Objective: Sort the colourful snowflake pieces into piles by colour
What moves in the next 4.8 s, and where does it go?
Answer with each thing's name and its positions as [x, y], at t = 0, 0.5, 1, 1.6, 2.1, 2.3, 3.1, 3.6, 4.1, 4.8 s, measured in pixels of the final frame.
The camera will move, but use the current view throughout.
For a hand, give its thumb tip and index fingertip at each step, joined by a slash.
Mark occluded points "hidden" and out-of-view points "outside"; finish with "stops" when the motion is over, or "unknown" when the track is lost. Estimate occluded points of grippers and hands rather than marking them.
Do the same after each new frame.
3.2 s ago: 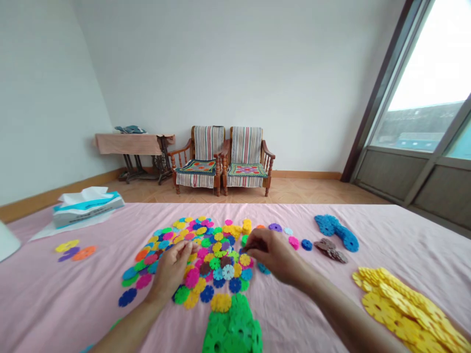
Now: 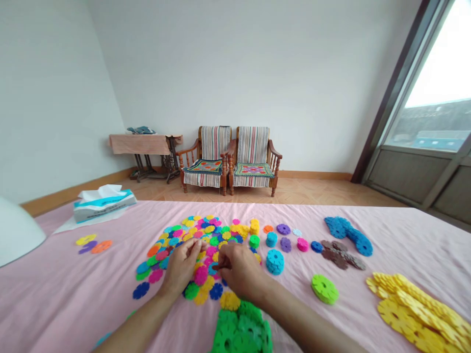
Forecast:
stack of dark blue snowflake pieces: [316, 246] [316, 246] [316, 246] [316, 245] [317, 245] [300, 256] [294, 270] stops
small brown snowflake piece: [292, 242] [327, 232] [327, 244] hidden hidden hidden hidden hidden hidden hidden
right hand: [225, 271]/[223, 271] [323, 232]/[328, 237] [331, 240]/[330, 240] [319, 250]/[313, 245] [317, 250]/[316, 249] [302, 261]/[300, 255] [280, 255]/[276, 261] [236, 263]/[228, 266] [236, 265]/[230, 268] [223, 266]/[226, 262]

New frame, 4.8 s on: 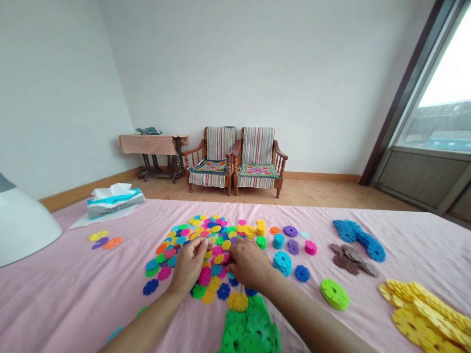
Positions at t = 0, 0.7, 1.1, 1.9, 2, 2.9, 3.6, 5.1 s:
small brown snowflake piece: hidden [228, 267] [225, 269] [241, 265] [240, 264] [283, 243] [346, 250] hidden
left hand: [212, 239]/[213, 247] [211, 239]/[213, 247] [211, 239]/[213, 247] [211, 239]/[214, 246] [211, 239]/[214, 246] [212, 239]/[214, 246] [213, 239]/[212, 245] [234, 253]/[244, 242]
right hand: [230, 266]/[232, 262] [225, 270]/[227, 264] [221, 272]/[225, 266] [237, 265]/[239, 259] [241, 270]/[239, 266] [284, 245]/[287, 244] [346, 253]/[347, 252] [278, 301]/[278, 313]

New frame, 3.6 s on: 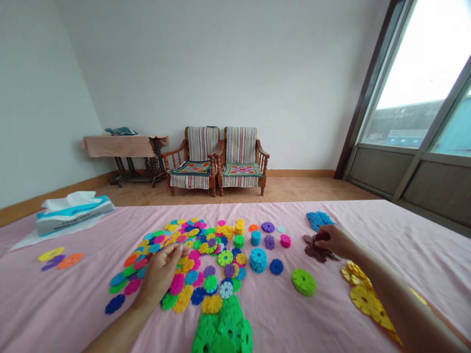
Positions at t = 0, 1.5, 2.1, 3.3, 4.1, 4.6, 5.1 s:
large lime green snowflake piece: hidden [209, 247] [198, 265] [185, 279] stops
left hand: [187, 245]/[188, 251] [211, 256]/[222, 244] [209, 268]/[214, 261] [213, 248]/[212, 241] [210, 254]/[210, 249] [208, 245]/[207, 240] [211, 244]/[209, 242]
right hand: [317, 243]/[318, 242] [253, 299]/[253, 311] stops

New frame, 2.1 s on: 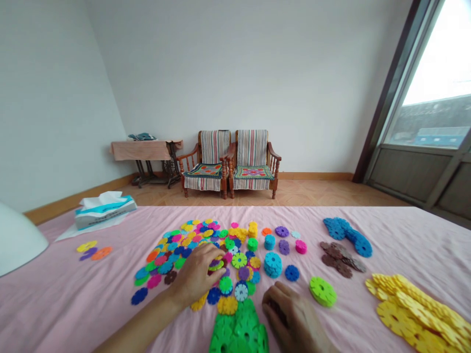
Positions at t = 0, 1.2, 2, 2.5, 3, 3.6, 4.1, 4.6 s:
small brown snowflake piece: hidden hidden [219, 255] [219, 250] [219, 249] [264, 283] [325, 242] [323, 244]
large lime green snowflake piece: [216, 264] [204, 277] stops
left hand: [224, 268]/[228, 262] [227, 249]/[226, 242] [224, 255]/[223, 249] [221, 246]/[221, 241] [225, 245]/[223, 243] [265, 294]/[266, 279] [236, 248]/[234, 246] [223, 243]/[223, 245]
right hand: [267, 304]/[266, 316] [266, 304]/[265, 316] [266, 302]/[264, 315] [266, 303]/[265, 315] [266, 303]/[266, 317] [270, 286]/[267, 287] [328, 240]/[326, 244] [341, 247]/[341, 251]

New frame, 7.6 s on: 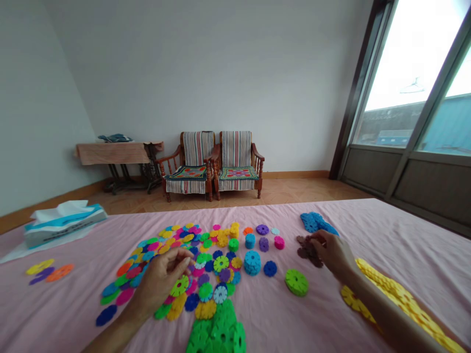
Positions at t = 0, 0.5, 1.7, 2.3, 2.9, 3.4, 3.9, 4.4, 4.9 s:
small brown snowflake piece: [144, 290] [144, 290] [225, 285] [240, 291] [239, 292] [238, 293] stops
coral pink snowflake piece: hidden hidden hidden hidden hidden hidden [130, 286] [134, 291] [142, 329]
left hand: [194, 259]/[193, 260] [168, 246]/[170, 247] [220, 286]/[215, 282] [139, 273]/[146, 271] [155, 269]/[156, 264] [131, 293]/[134, 281] [135, 289]/[139, 281] [143, 290]/[143, 286] [141, 292]/[141, 279]
right hand: [313, 239]/[310, 240] [305, 236]/[304, 236] [232, 294]/[229, 290] [241, 290]/[241, 298] [240, 291]/[240, 301] [239, 293]/[240, 303] [238, 294]/[239, 305] stops

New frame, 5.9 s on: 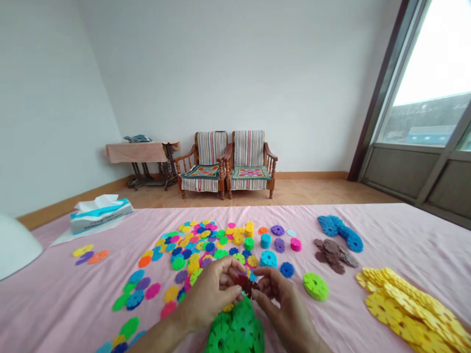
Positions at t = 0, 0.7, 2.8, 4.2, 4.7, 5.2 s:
small brown snowflake piece: [252, 288] [323, 240] hidden hidden hidden hidden
small brown snowflake piece: [243, 282] [323, 240] hidden hidden hidden hidden
left hand: [241, 293]/[245, 276] [222, 257]/[220, 255] [203, 320]/[217, 277] [187, 249]/[197, 248] [194, 255]/[198, 252] [208, 251]/[215, 246]
right hand: [252, 290]/[250, 279] [322, 236]/[323, 241] unknown

